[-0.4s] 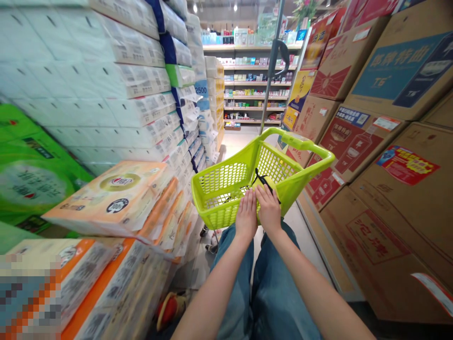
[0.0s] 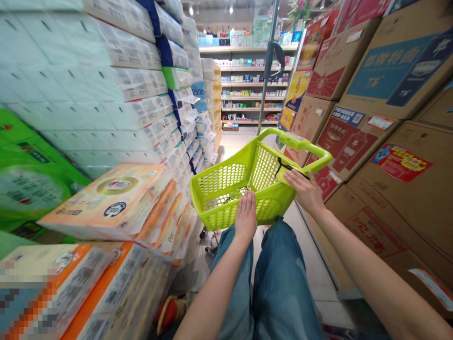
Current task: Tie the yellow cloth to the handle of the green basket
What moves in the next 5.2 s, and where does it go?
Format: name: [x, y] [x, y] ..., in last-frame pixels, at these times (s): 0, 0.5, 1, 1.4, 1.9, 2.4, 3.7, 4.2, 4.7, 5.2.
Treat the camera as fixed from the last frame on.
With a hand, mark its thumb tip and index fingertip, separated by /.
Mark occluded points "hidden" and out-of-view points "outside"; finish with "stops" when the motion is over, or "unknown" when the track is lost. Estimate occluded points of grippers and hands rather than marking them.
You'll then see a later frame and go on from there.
yellow cloth with black trim: [289, 173] [261, 186] [274, 181] [262, 186] [295, 171] [263, 185] [269, 183] [263, 186] [300, 167] [275, 181]
right hand: [295, 189]/[281, 176] [266, 204]/[253, 191] [272, 199]/[265, 182] [268, 204]/[254, 190] [290, 190]/[283, 173] [262, 204]/[253, 188] [281, 198]/[266, 186] [265, 203]/[256, 187] [301, 185]/[292, 169] [283, 196]/[267, 184]

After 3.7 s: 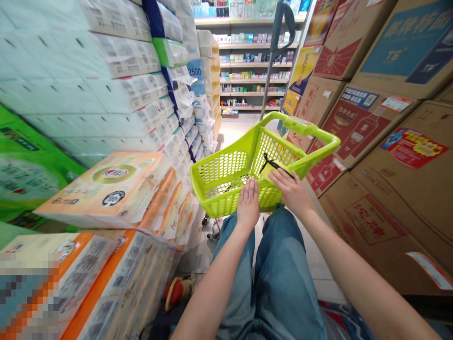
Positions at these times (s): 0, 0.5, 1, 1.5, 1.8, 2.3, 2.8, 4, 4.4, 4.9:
yellow cloth with black trim: [273, 170] [267, 173] [307, 152] [280, 168] [300, 157] [298, 158] [265, 173] [290, 161] [296, 156] [267, 172]
right hand: [285, 185]/[270, 173] [269, 191]/[260, 174] [307, 172]/[298, 156] [288, 183]/[272, 171] [293, 175]/[283, 161] [305, 174]/[290, 162] [268, 193]/[255, 178] [284, 182]/[275, 166] [303, 175]/[287, 165] [277, 189]/[261, 177]

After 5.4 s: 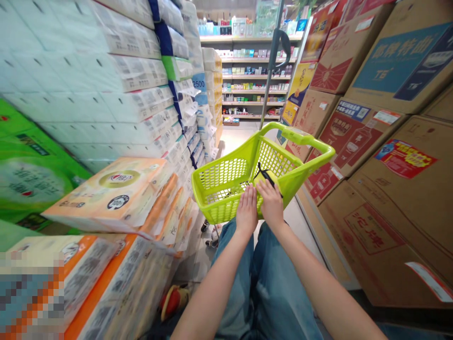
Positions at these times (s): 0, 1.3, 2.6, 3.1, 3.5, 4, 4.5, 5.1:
yellow cloth with black trim: [268, 180] [266, 180] [264, 180] [301, 163] [297, 166] [288, 174] [284, 186] [282, 187]
green shopping basket cart: [250, 180] [250, 180] [249, 179] [249, 179] [247, 179] [241, 184] [236, 193] [236, 191]
left hand: [252, 207]/[255, 187] [253, 207]/[255, 187] [253, 209]/[255, 188] [252, 210]/[254, 187] [244, 208]/[248, 186] [231, 207]/[236, 186] [220, 216]/[227, 197] [223, 215]/[224, 199]
right hand: [269, 197]/[257, 181] [269, 197]/[257, 183] [268, 200]/[255, 185] [302, 179]/[291, 168] [294, 181]/[283, 170] [283, 190]/[272, 179] [277, 206]/[264, 192] [276, 208]/[265, 195]

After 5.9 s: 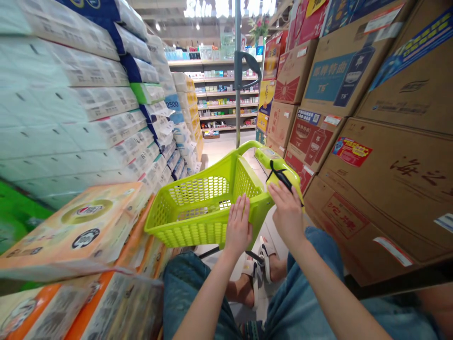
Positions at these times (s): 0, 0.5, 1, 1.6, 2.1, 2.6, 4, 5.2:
yellow cloth with black trim: [284, 180] [293, 176] [272, 188] [261, 194] [276, 189] [296, 176] [290, 179] [258, 196]
right hand: [280, 203]/[267, 185] [295, 197]/[280, 182] [280, 206]/[261, 192] [263, 215]/[246, 201] [266, 210]/[256, 193] [294, 196]/[279, 181] [287, 198]/[274, 181] [259, 220]/[242, 202]

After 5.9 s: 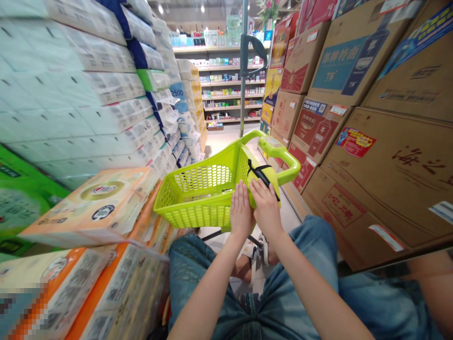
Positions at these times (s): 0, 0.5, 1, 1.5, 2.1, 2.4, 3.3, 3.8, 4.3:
yellow cloth with black trim: [263, 179] [297, 162] [260, 178] [279, 172] [292, 162] [272, 174] [263, 177] [297, 159] [261, 179]
right hand: [261, 203]/[248, 183] [296, 185]/[283, 167] [264, 197]/[247, 184] [271, 189]/[260, 175] [297, 180]/[282, 167] [266, 191]/[255, 178] [259, 197]/[248, 183] [299, 179]/[286, 164] [256, 197]/[243, 186]

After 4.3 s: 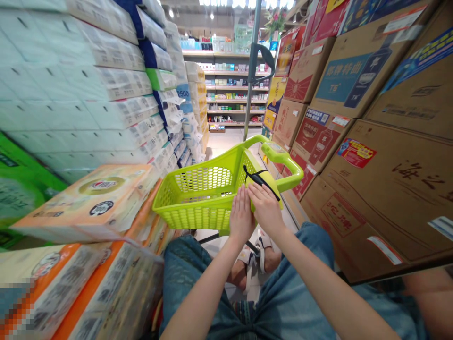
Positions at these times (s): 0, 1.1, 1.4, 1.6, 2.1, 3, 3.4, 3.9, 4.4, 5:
yellow cloth with black trim: [263, 183] [296, 168] [275, 179] [263, 183] [291, 174] [274, 180] [294, 169] [264, 184] [303, 172] [291, 171]
right hand: [258, 202]/[245, 190] [297, 186]/[284, 175] [269, 198]/[257, 183] [260, 203]/[246, 190] [282, 194]/[271, 178] [264, 195]/[255, 184] [298, 192]/[279, 178] [257, 202]/[245, 190] [290, 186]/[282, 172] [288, 190]/[272, 176]

